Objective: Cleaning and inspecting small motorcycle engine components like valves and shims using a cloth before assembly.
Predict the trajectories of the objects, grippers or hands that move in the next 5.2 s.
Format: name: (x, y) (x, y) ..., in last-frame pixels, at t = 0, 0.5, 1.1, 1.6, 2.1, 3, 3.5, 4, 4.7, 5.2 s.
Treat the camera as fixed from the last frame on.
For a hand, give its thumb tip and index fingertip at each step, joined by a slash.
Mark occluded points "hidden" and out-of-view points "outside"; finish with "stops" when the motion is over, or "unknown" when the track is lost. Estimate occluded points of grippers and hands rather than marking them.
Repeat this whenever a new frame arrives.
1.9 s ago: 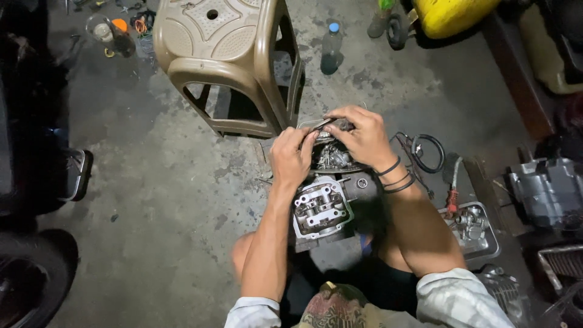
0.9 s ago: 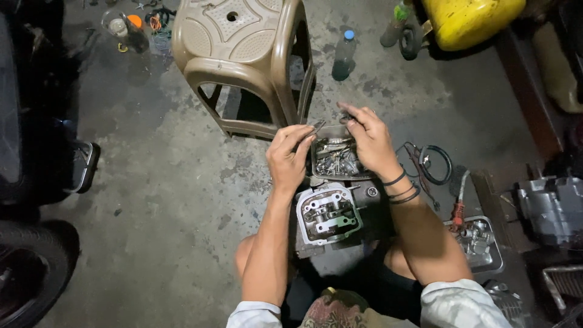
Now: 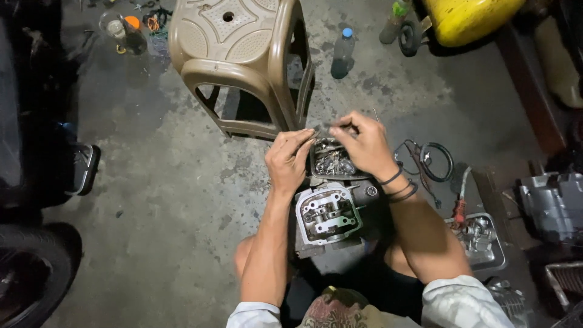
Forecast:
dark oval metal plate with center hole: (311, 135) (311, 133) (309, 131) (305, 145) (311, 149) (320, 162) (321, 164) (321, 165) (317, 168) (318, 172)
small metal-handled wire brush: (344, 128) (353, 116) (341, 124) (345, 124) (380, 124) (362, 163) (370, 151) (365, 158) (374, 145) (368, 141)
left hand: (311, 138)/(312, 134) (308, 136)/(308, 132) (306, 135)/(306, 130) (304, 148)/(302, 144) (311, 153)/(306, 143) (310, 161)/(308, 150) (315, 167)/(312, 155) (312, 167)/(310, 156) (327, 170)/(321, 159) (322, 173)/(314, 170)
right hand: (332, 133)/(336, 126) (345, 122)/(348, 117) (332, 122)/(332, 119) (338, 127)/(340, 123) (375, 122)/(375, 117) (346, 164)/(351, 155) (358, 150)/(364, 145) (351, 160)/(357, 152) (367, 142)/(371, 133) (365, 141)/(367, 134)

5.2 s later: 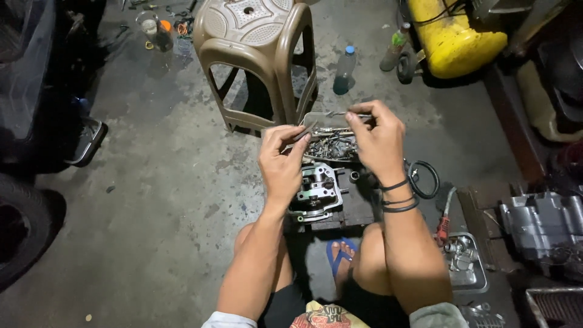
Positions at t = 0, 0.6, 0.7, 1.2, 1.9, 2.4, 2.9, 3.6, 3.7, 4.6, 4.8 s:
dark oval metal plate with center hole: (304, 132) (304, 134) (307, 135) (308, 133) (311, 134) (315, 136) (315, 137) (317, 139) (315, 141) stops
small metal-handled wire brush: (352, 114) (350, 121) (343, 125) (347, 124) (335, 135) (342, 131) (350, 128) (346, 130) (356, 123) (355, 121) (362, 122)
left hand: (307, 134)/(300, 129) (308, 135)/(301, 129) (309, 137)/(304, 131) (309, 136)/(304, 130) (308, 139)/(306, 132) (312, 140)/(310, 134) (313, 140)/(309, 136) (313, 144)/(311, 140) (314, 144)/(310, 141) (311, 146)/(304, 142) (310, 146)/(304, 141)
right hand: (349, 114)/(351, 107) (343, 122)/(344, 117) (335, 124)/(337, 118) (340, 119)/(340, 116) (329, 134)/(329, 130) (333, 134)/(332, 129) (342, 127)/(341, 123) (339, 131)/(337, 127) (348, 125)/(347, 121) (349, 123)/(349, 119) (358, 123)/(355, 118)

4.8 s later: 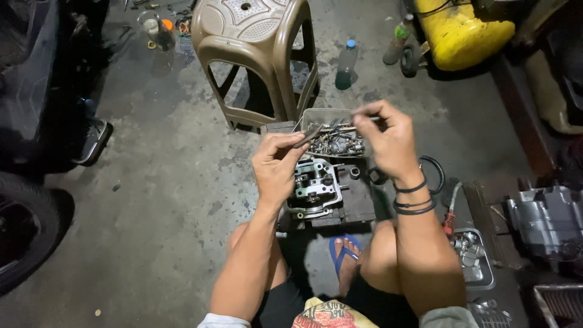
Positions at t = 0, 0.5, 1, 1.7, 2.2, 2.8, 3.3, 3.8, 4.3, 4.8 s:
small metal-handled wire brush: (360, 118) (349, 124) (355, 114) (350, 121) (361, 114) (355, 120) (355, 120) (355, 115) (343, 121) (339, 127)
left hand: (307, 143)/(301, 139) (311, 143)/(302, 140) (304, 141)/(297, 138) (308, 140)/(301, 137) (305, 139)/(297, 136) (305, 140)/(296, 136) (300, 138)/(291, 136) (301, 140)/(291, 137) (301, 139)/(291, 133) (300, 132)/(290, 122)
right hand: (356, 119)/(353, 114) (343, 123)/(343, 118) (349, 115)/(349, 110) (345, 121)/(345, 116) (358, 113)/(358, 109) (347, 121)/(346, 118) (348, 120)/(347, 116) (349, 117)/(348, 112) (337, 122)/(335, 118) (332, 126)/(330, 123)

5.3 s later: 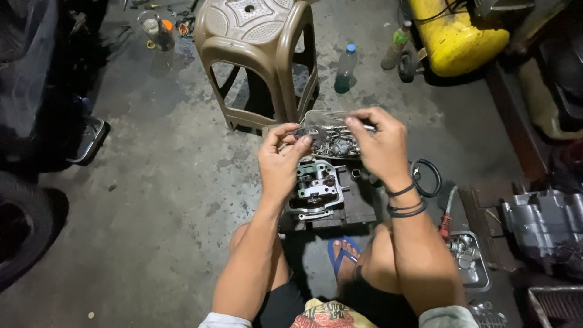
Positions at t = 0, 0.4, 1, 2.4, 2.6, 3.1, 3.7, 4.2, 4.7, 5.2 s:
dark oval metal plate with center hole: (312, 136) (317, 139) (321, 137) (324, 134) (325, 135) (326, 134) (322, 138) (326, 139) stops
small metal-handled wire brush: (355, 122) (356, 115) (344, 116) (347, 108) (343, 109) (343, 109) (335, 110) (341, 109) (349, 103) (347, 103)
left hand: (307, 138)/(296, 126) (305, 136)/(302, 128) (303, 133)/(303, 127) (323, 145)/(316, 129) (324, 146)/(317, 129) (319, 143)/(310, 125) (314, 145)/(309, 133) (318, 143)/(313, 131) (319, 144)/(317, 132) (310, 140)/(316, 132)
right hand: (349, 119)/(349, 115) (369, 108)/(359, 109) (338, 135)/(342, 110) (337, 136)/(346, 101) (336, 139)/(343, 100) (332, 142)/(338, 98) (329, 143)/(332, 99) (335, 142)/(338, 96) (342, 136)/(350, 93) (340, 137)/(347, 93)

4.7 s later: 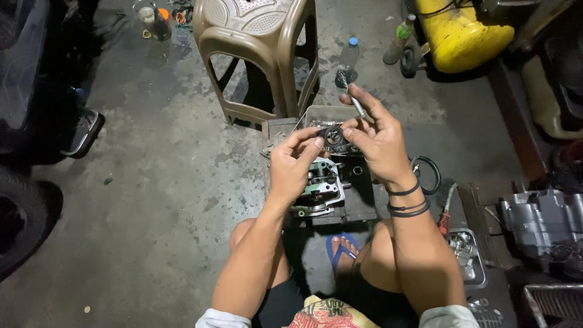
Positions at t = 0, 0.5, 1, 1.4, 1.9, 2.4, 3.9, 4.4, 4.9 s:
small metal-handled wire brush: (353, 98) (351, 98) (350, 101) (345, 101) (352, 102) (351, 102) (350, 102) (341, 107) (344, 105)
left hand: (321, 141)/(320, 128) (312, 136)/(318, 128) (311, 136)/(318, 128) (308, 135)/(317, 128) (329, 145)/(320, 123) (323, 140)/(320, 125) stops
right hand: (345, 132)/(355, 88) (343, 134)/(351, 89) (345, 136)/(349, 90) (339, 139)/(343, 94) (344, 133)/(351, 91) (342, 132)/(351, 90) (338, 133)/(349, 91) (336, 131)/(340, 96) (340, 127)/(341, 96)

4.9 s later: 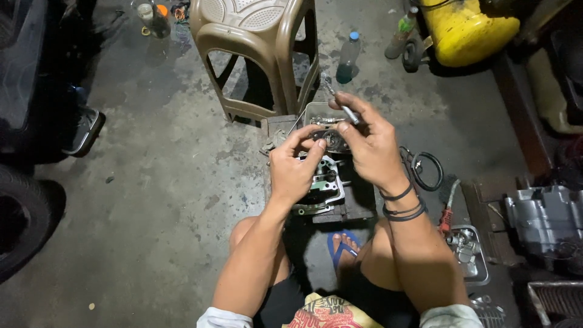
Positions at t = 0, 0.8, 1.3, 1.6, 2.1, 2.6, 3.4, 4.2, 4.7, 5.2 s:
dark oval metal plate with center hole: (328, 135) (335, 130) (334, 127) (334, 126) (333, 126) (349, 117) hidden hidden hidden hidden
small metal-handled wire brush: (342, 103) (360, 95) (364, 93) (366, 93) (372, 93) (387, 86) (390, 90) (359, 107) (331, 103) hidden
left hand: (322, 142)/(321, 127) (324, 138)/(325, 130) (327, 139)/(316, 116) (326, 138)/(317, 116) (323, 138)/(314, 117) (307, 128)/(303, 124) (305, 132)/(301, 119) (303, 145)/(300, 124) (305, 144)/(304, 125) (309, 143)/(306, 125)
right hand: (338, 125)/(339, 93) (349, 117)/(357, 84) (348, 116)/(362, 84) (350, 116)/(364, 85) (357, 114)/(371, 83) (374, 109)/(386, 79) (382, 102)/(389, 79) (363, 114)/(354, 109) (342, 128)/(329, 107) (351, 125)/(340, 104)

